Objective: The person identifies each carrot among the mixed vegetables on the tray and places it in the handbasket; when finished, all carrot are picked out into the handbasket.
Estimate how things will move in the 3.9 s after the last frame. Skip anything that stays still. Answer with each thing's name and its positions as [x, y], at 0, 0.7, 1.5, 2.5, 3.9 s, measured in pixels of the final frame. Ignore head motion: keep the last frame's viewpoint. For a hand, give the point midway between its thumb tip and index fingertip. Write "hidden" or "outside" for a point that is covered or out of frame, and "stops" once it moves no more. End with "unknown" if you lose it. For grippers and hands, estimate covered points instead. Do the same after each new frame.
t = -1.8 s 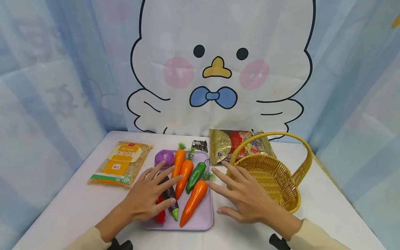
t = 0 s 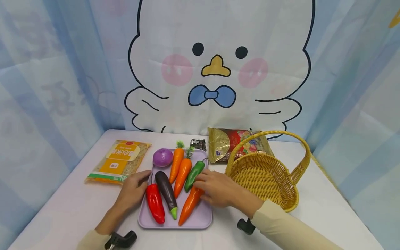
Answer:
orange toy carrot: [193, 199] [193, 201] [191, 197] [193, 195] [234, 181]
right hand: [198, 191] [198, 191] [199, 186] [204, 186] [242, 178]

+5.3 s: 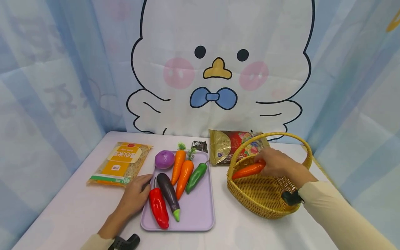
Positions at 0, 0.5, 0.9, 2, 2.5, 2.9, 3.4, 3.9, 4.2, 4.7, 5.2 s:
right hand: [257, 168] [252, 171] [250, 172] [250, 167] [247, 162] [241, 168] [230, 176] [211, 177] [203, 174] [192, 169] [188, 169]

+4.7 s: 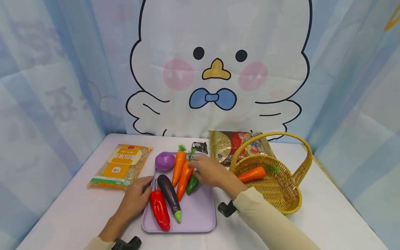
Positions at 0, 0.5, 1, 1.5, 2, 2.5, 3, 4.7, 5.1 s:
orange toy carrot: [184, 178] [184, 180] [184, 181] [184, 182] [184, 182] [184, 181] [183, 183] [183, 194] [200, 186]
right hand: [192, 170] [188, 170] [186, 173] [186, 176] [187, 175] [187, 172] [188, 175] [194, 194] [209, 189]

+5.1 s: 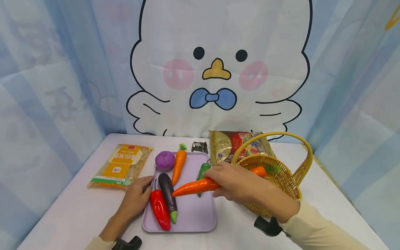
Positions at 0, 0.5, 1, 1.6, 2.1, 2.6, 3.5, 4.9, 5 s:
orange toy carrot: [200, 186] [216, 182] [229, 178] [244, 175] [251, 178] [251, 183] [253, 190] stops
right hand: [210, 188] [228, 184] [242, 180] [254, 175] [260, 178] [258, 184] [260, 182] [225, 175] [221, 173]

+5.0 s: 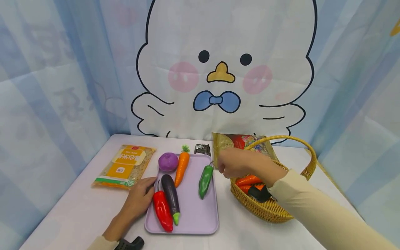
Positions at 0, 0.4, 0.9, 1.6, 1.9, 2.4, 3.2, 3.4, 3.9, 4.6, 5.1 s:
light orange toy carrot: [182, 167] [182, 167] [182, 167] [183, 168] [184, 171] [186, 174] [186, 169] [187, 171] [180, 167] [184, 176] [197, 179]
right hand: [224, 175] [208, 166] [197, 157] [186, 159] [187, 164] [190, 165] [193, 163] [194, 164] [190, 165] [197, 179] [210, 183]

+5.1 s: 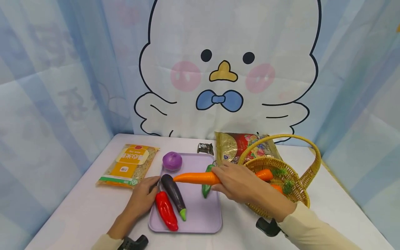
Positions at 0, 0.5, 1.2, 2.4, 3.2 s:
light orange toy carrot: [200, 178] [221, 176] [244, 173] [266, 189] [267, 197]
right hand: [213, 182] [232, 180] [253, 178] [277, 195] [275, 203]

